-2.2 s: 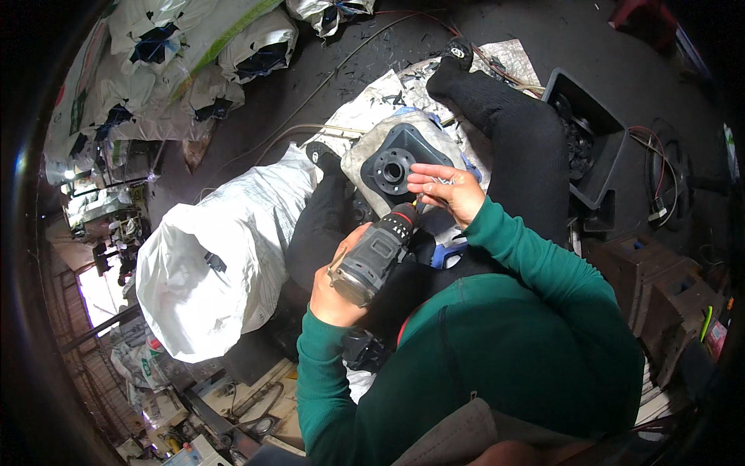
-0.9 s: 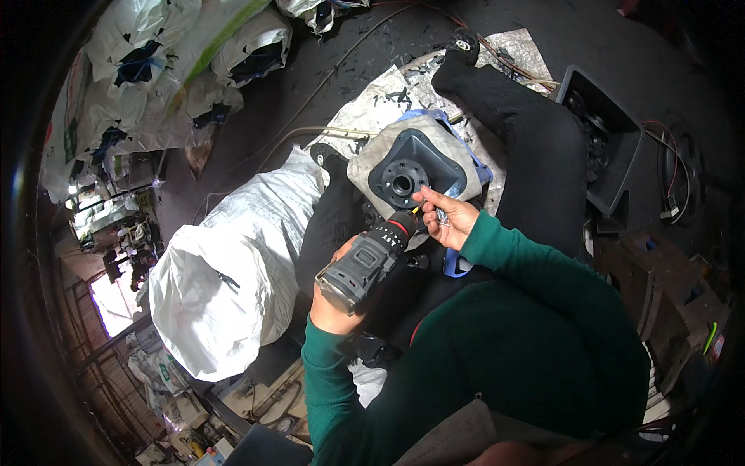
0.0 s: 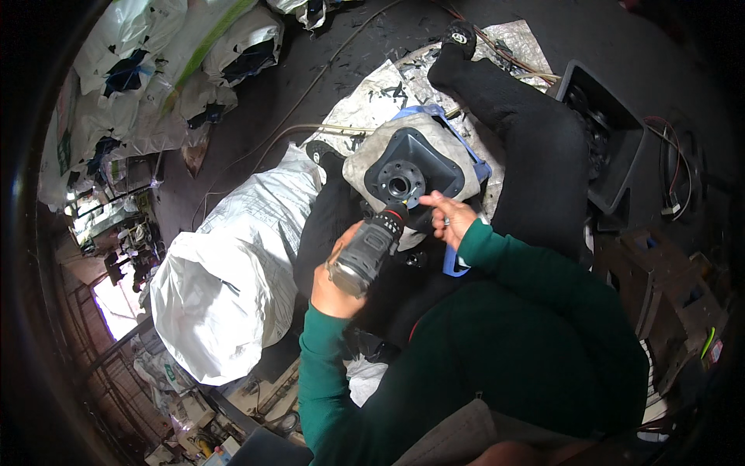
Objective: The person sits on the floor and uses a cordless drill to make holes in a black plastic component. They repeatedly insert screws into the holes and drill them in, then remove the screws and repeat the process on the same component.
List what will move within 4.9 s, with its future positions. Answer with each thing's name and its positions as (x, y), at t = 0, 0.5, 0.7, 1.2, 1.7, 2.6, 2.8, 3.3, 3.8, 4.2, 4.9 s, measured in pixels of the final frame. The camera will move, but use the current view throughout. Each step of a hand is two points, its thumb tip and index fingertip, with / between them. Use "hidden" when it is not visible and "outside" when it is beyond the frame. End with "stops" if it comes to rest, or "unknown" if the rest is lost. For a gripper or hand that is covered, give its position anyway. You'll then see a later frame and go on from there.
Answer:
grey cordless drill: (368, 250) (378, 223) (385, 229) (382, 220) (394, 278) (398, 286) (393, 281) (345, 212) (356, 207) (357, 206) hidden
black plastic horn with flange: (412, 171) (411, 173) (412, 172) (411, 169) (411, 172) (411, 172) (411, 172) (410, 173) (410, 163) (409, 163) (320, 216)
handful of silver screws: (447, 221) (440, 202) (438, 203) (437, 198) (456, 212) (449, 218) (447, 214) (441, 197) (435, 181) (433, 183) hidden
left hand: (373, 269)/(371, 237) (377, 240)/(382, 204) (385, 238)/(388, 202) (380, 245)/(382, 213) (402, 297)/(396, 264) (402, 301)/(398, 269) (397, 293)/(391, 259) (356, 234)/(349, 209) (351, 236)/(351, 196) (355, 226)/(358, 189) (338, 253)/(327, 236)
right hand: (433, 193)/(419, 202) (415, 202)/(418, 201) (414, 204)/(416, 203) (415, 202)/(422, 205) (450, 199)/(434, 192) (441, 202)/(426, 200) (441, 196)/(424, 195) (416, 167)/(418, 171) (411, 178)/(421, 186) (409, 182)/(420, 190) (335, 240)/(348, 228)

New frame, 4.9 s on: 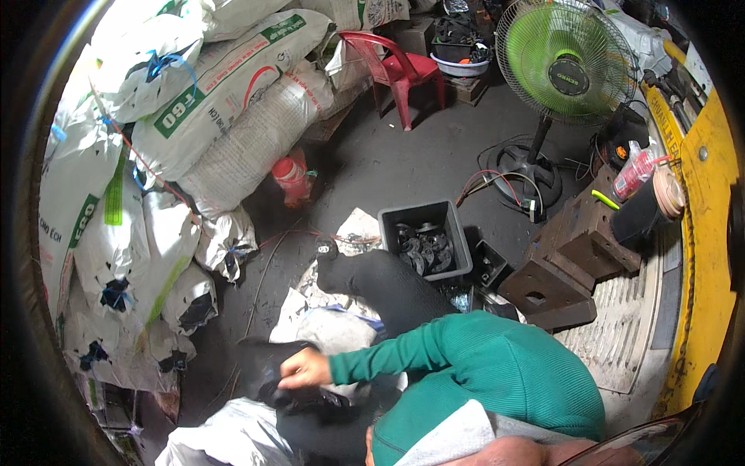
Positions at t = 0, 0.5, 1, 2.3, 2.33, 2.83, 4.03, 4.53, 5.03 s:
grey cordless drill: hidden hidden (372, 443) (372, 443) (372, 443) (357, 448) (328, 398) (286, 386) (279, 377)
black plastic horn: hidden hidden outside (344, 353) (344, 353) (344, 353) (344, 353) (338, 354) (335, 355)
left hand: (303, 415)/(291, 408) (273, 435)/(265, 431) (219, 448)/(217, 444) (376, 460)/(363, 448) (383, 462)/(367, 448) (390, 452)/(360, 442) (357, 416)/(329, 394) (322, 402)/(292, 386) (306, 399)/(291, 386)
right hand: (285, 387)/(293, 383) outside (415, 238)/(419, 238) (333, 346)/(340, 347) (334, 346)/(342, 346) (339, 336)/(347, 336) (345, 349)/(339, 356) (348, 332)/(349, 337) (325, 351)/(333, 350)

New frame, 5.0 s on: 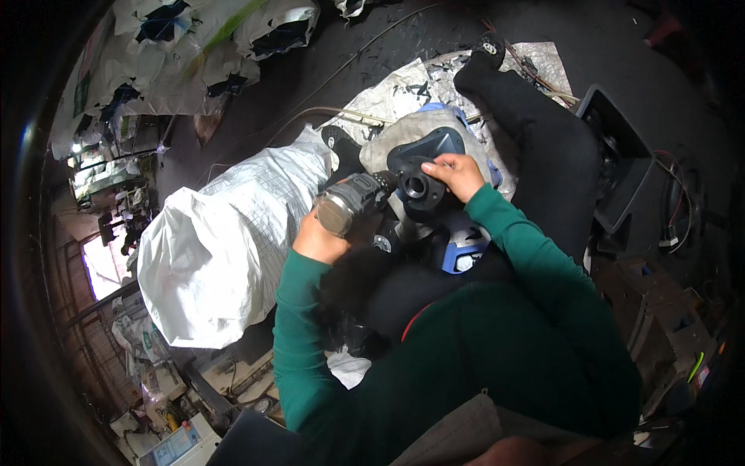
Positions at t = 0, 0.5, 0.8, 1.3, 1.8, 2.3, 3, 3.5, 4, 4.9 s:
grey cordless drill: (353, 200) (355, 187) (358, 183) (367, 186) (366, 185) (360, 240) (395, 265) (390, 271) (370, 228) (384, 219)
handful of silver screws: hidden hidden hidden hidden hidden hidden (462, 205) (460, 224) hidden hidden
left hand: (365, 225)/(357, 196) (373, 214)/(361, 186) (371, 213)/(361, 184) (377, 211)/(366, 185) (389, 207)/(377, 184) (392, 258)/(369, 221) (411, 279)/(399, 239) (401, 282)/(397, 249) (380, 255)/(371, 206) (384, 236)/(390, 201)
right hand: (424, 169)/(430, 170) (418, 159)/(426, 168) (422, 162)/(433, 164) (427, 166)/(442, 171) (426, 161)/(443, 162) (468, 150)/(456, 151) (454, 184)/(442, 183) (454, 201)/(438, 205) (450, 179)/(448, 182) (442, 185)/(446, 190)

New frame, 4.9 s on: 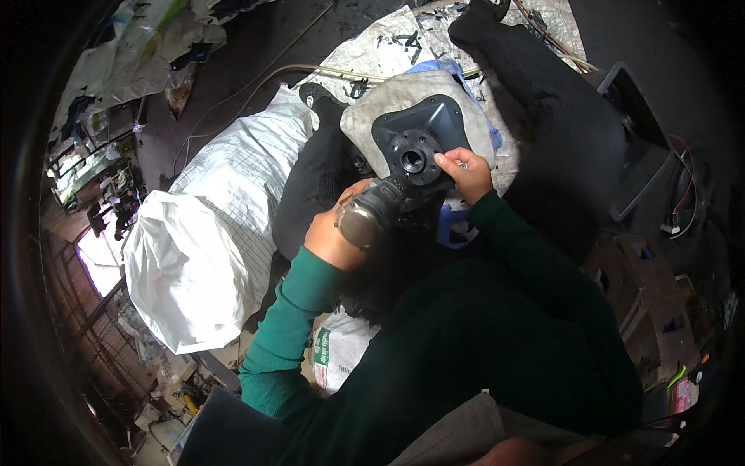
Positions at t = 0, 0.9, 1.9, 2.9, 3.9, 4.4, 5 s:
grey cordless drill: (371, 211) (399, 248) (377, 253) (388, 217) (396, 251) (395, 263) (384, 252)
handful of silver screws: hidden (468, 204) (470, 204) hidden (467, 203) (464, 211) (464, 185)
left hand: (372, 228)/(377, 189) (417, 288)/(403, 247) (394, 292)/(387, 253) (393, 231)/(399, 186) (408, 290)/(400, 248) (408, 293)/(408, 267) (395, 278)/(400, 254)
right hand: (437, 158)/(441, 162) (467, 185)/(438, 184) (455, 189)/(445, 178) (424, 181)/(429, 182) (464, 187)/(445, 170) (461, 198)/(442, 179) (465, 164)/(446, 158)

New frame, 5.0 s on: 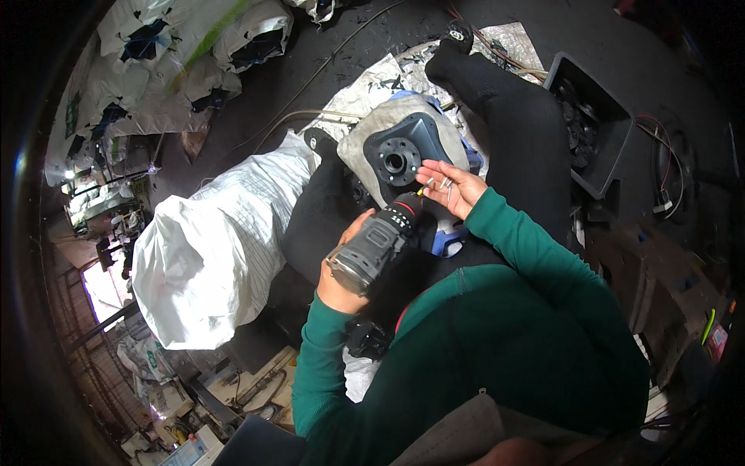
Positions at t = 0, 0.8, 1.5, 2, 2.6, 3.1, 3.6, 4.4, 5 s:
grey cordless drill: (374, 245) (347, 192) (355, 183) (356, 179) (428, 291) (403, 295) stops
black plastic horn: (406, 154) (405, 151) (405, 149) (404, 150) (280, 234) (307, 297) hidden hidden hidden
round black flange with holes: (397, 161) (399, 163) (396, 162) (396, 162) (308, 271) hidden hidden hidden hidden
handful of silver screws: (443, 185) hidden hidden hidden hidden hidden (515, 161) hidden hidden
left hand: (382, 256)/(383, 226) (359, 206)/(356, 173) (362, 190)/(367, 157) (367, 189)/(370, 156) (422, 313)/(407, 277) (221, 293)/(201, 283) (201, 237)/(198, 242) (426, 167)/(443, 140) (374, 321)/(376, 287)
right hand: (441, 165)/(425, 164) (416, 156)/(415, 162) (406, 167)/(409, 165) (408, 164)/(408, 165) (346, 244)/(330, 234) (308, 282)/(308, 280) (518, 141)/(502, 128) (589, 114)/(591, 109) (542, 102)/(534, 88)

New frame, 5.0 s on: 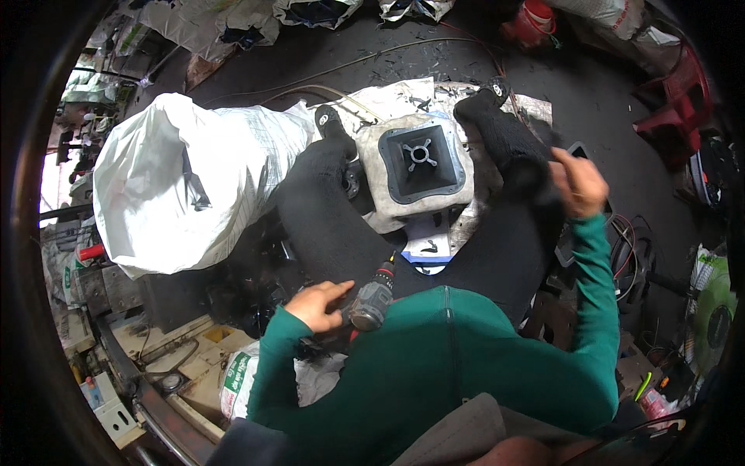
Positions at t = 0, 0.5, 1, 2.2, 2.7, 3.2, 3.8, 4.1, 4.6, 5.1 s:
grey cordless drill: (372, 301) (366, 299) (368, 244) (347, 178) (355, 154) (350, 143) (360, 151) (367, 145) (374, 230) (367, 235)
round black flange with holes: hidden (421, 152) (420, 150) (418, 155) (412, 160) (407, 156) (410, 167) (412, 162) (420, 153) (420, 153)
handful of silver screws: hidden hidden (449, 193) hidden (445, 165) (439, 168) (439, 178) (442, 172) (448, 208) (434, 211)
left hand: (340, 313)/(351, 279) (363, 316)/(356, 277) (380, 268)/(370, 213) (357, 210)/(350, 162) (362, 180)/(360, 154) (355, 171)/(358, 149) (359, 175)/(361, 152) (366, 173)/(366, 150) (381, 253)/(388, 208) (376, 255)/(382, 211)
right hand: (560, 172)/(561, 159) (441, 175)/(435, 163) (454, 181)/(439, 167) (461, 154)/(450, 157) (427, 152)/(426, 162) (421, 150)/(420, 160) (422, 164)/(424, 172) (424, 161)/(427, 170) (452, 188)/(441, 182) (436, 187)/(425, 184)

